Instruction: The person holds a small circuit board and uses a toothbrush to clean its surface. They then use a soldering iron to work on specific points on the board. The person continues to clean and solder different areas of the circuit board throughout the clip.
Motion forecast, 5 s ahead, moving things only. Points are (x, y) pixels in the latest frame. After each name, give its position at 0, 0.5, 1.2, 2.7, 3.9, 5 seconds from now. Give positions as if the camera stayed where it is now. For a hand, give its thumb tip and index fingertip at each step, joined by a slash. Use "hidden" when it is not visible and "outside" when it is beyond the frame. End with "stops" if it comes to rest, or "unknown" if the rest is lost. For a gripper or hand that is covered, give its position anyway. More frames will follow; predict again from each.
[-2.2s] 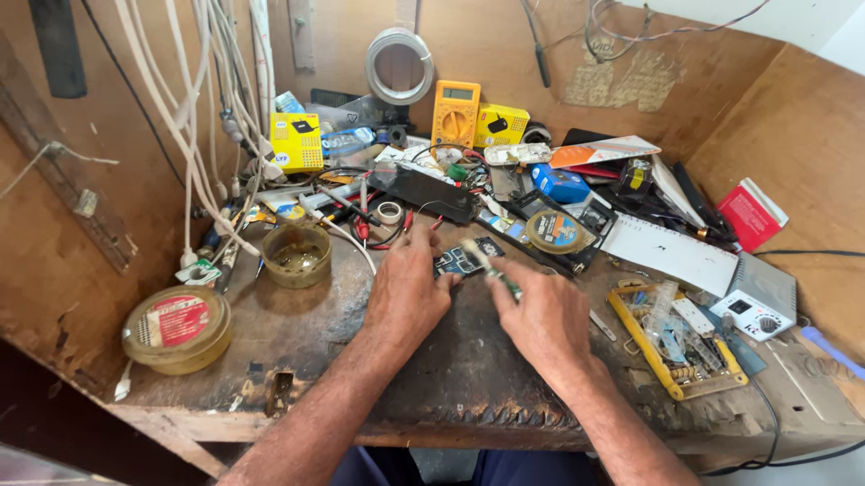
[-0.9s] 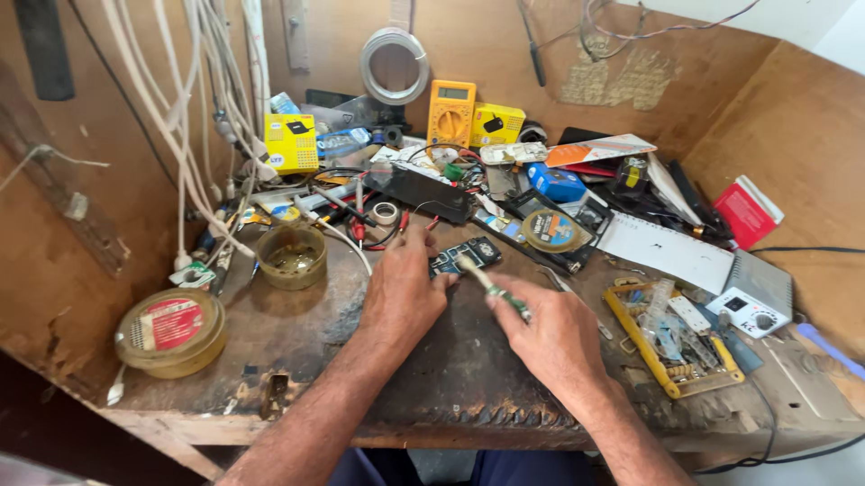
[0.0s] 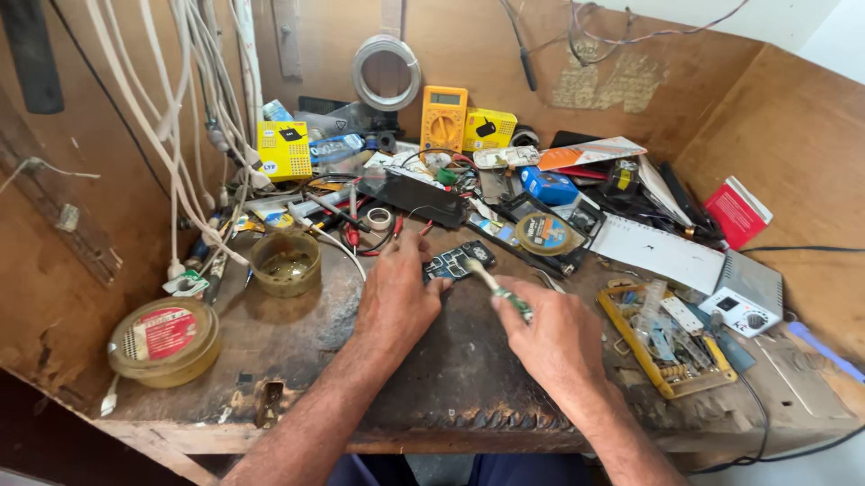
small dark blue circuit board: (456, 262) (462, 258) (459, 258) (492, 267) (455, 255) (450, 257)
white and green toothbrush: (499, 290) (500, 291) (495, 273) (523, 243) (515, 256) (513, 263)
left hand: (447, 279)/(425, 244) (450, 276)/(428, 241) (448, 280)/(427, 244) (452, 263)/(466, 234) (443, 280)/(430, 234) (441, 278)/(426, 232)
right hand: (498, 301)/(499, 282) (500, 305)/(498, 283) (488, 276)/(490, 255) (521, 261)/(526, 242) (511, 268)/(518, 250) (510, 271)/(515, 253)

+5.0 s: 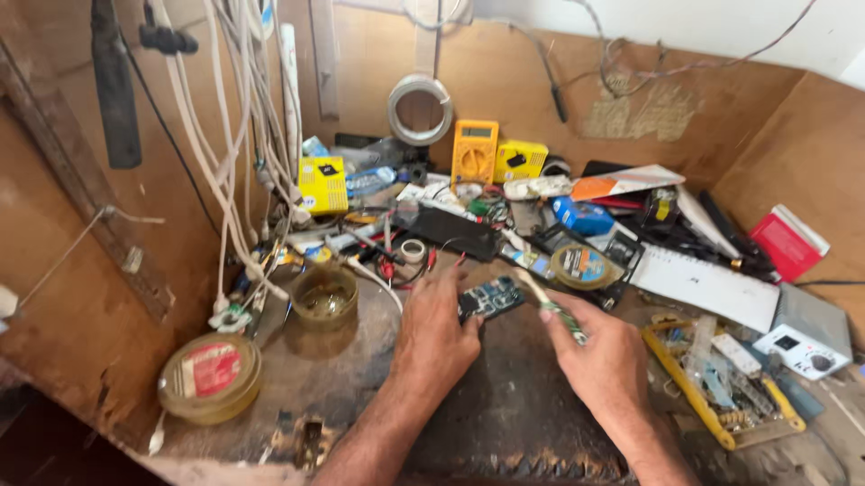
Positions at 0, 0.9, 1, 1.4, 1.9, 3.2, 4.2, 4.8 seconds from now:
white and green toothbrush: (551, 305) (510, 320) (515, 315) (569, 315) (573, 319) (577, 322) hidden hidden
purple-handled soldering iron: outside outside outside outside outside outside (556, 281) (575, 306)
left hand: (475, 318)/(461, 271) (476, 322)/(458, 272) (475, 323)/(457, 273) (475, 320)/(455, 273) (492, 324)/(469, 275) (713, 336)/(690, 309) (557, 280)/(568, 296) (490, 308)/(465, 274)
right hand: (547, 312)/(551, 292) (513, 332)/(512, 310) (511, 323)/(514, 302) (561, 321)/(571, 303) (574, 325)/(598, 307) outside (581, 299)/(571, 272) (562, 291)/(559, 290)

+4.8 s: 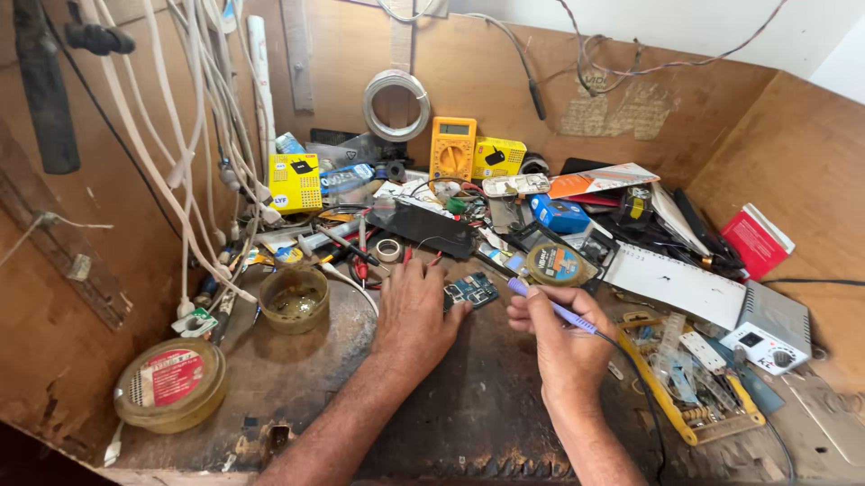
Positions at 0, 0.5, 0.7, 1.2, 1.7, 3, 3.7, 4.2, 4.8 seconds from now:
purple-handled soldering iron: (547, 304) (551, 303) (550, 306) (548, 302) (530, 303) (519, 312) stops
left hand: (464, 306)/(441, 272) (471, 314)/(440, 288) (468, 314)/(439, 283) (459, 309)/(437, 273) (455, 309)/(436, 277) (457, 309)/(434, 282) stops
right hand: (535, 289)/(533, 288) (537, 291)/(531, 278) (530, 293)/(529, 283) (532, 288)/(527, 281) (505, 292)/(508, 284) (494, 300)/(497, 291) stops

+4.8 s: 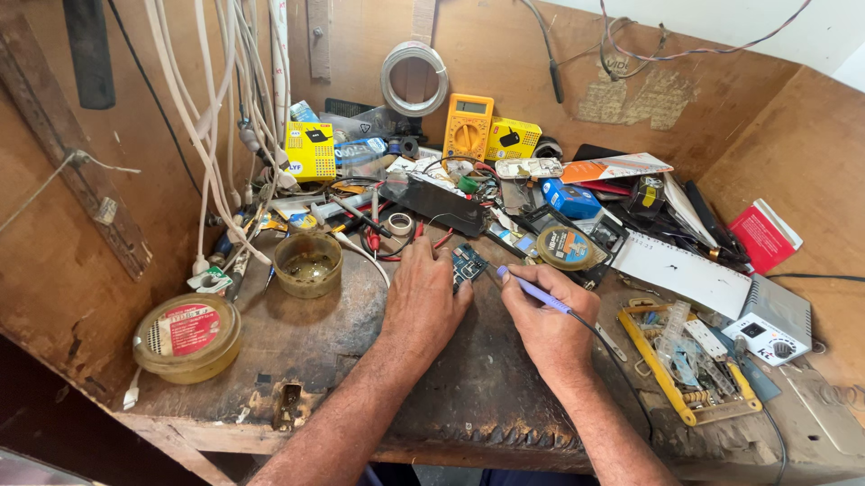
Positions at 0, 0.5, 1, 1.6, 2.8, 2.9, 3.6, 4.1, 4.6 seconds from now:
purple-handled soldering iron: (531, 289) (527, 289) (535, 289) (529, 289) (542, 283) (556, 282) (563, 288) stops
white charging cable: (380, 269) (380, 269) (380, 269) (380, 269) (380, 269) (380, 269) (380, 269) (380, 362) (372, 390)
left hand: (465, 286)/(444, 263) (465, 285)/(445, 261) (465, 286)/(443, 264) (465, 286)/(444, 267) (466, 287)/(445, 264) (465, 287)/(443, 266) (462, 282)/(436, 253) (452, 253)/(443, 243) (447, 256)/(438, 247)
right hand: (507, 277)/(511, 270) (505, 276)/(508, 268) (509, 276)/(513, 270) (505, 276)/(508, 268) (515, 271)/(515, 264) (531, 266)/(529, 259) (542, 265)/(538, 252) (550, 262)/(543, 251) (545, 266)/(546, 249)

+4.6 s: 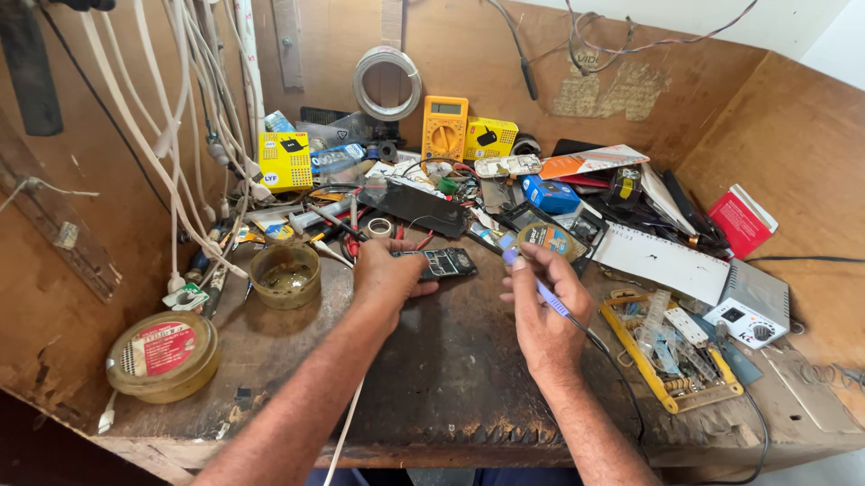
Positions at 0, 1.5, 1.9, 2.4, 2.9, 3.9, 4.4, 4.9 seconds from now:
purple-handled soldering iron: (538, 285) (476, 311) (472, 313) (472, 316) stops
white charging cable: (355, 398) (361, 371) stops
left hand: (425, 259)/(417, 249) (405, 250)/(403, 244) unknown
right hand: (520, 263)/(521, 246) (451, 308)/(450, 286) (447, 312)/(444, 288) stops

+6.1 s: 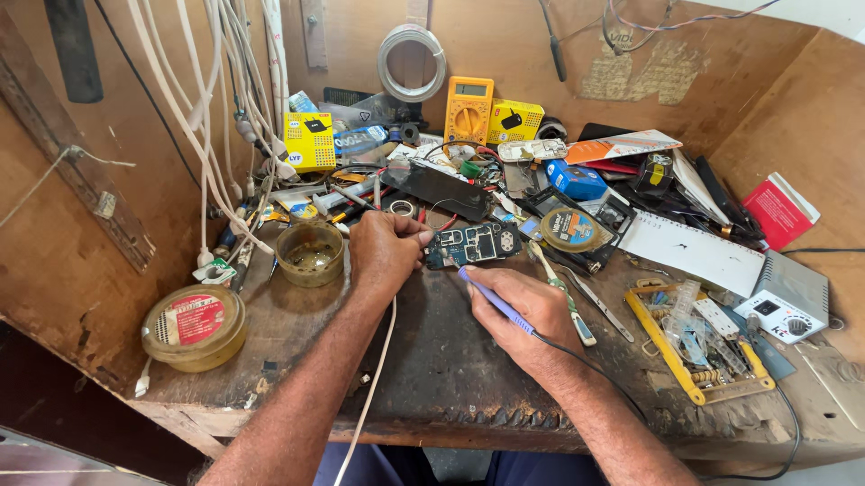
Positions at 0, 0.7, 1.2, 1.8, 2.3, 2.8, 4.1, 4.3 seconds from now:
purple-handled soldering iron: (495, 298) (550, 302) (584, 418) (565, 311) (518, 284) (500, 294) (492, 299) (492, 299)
right hand: (471, 294)/(468, 270) (510, 272)/(508, 252) (552, 431)/(560, 419) (553, 300)/(551, 267) (489, 273)/(484, 262) (470, 286)/(469, 265) (465, 293)/(463, 270) (465, 293)/(462, 269)

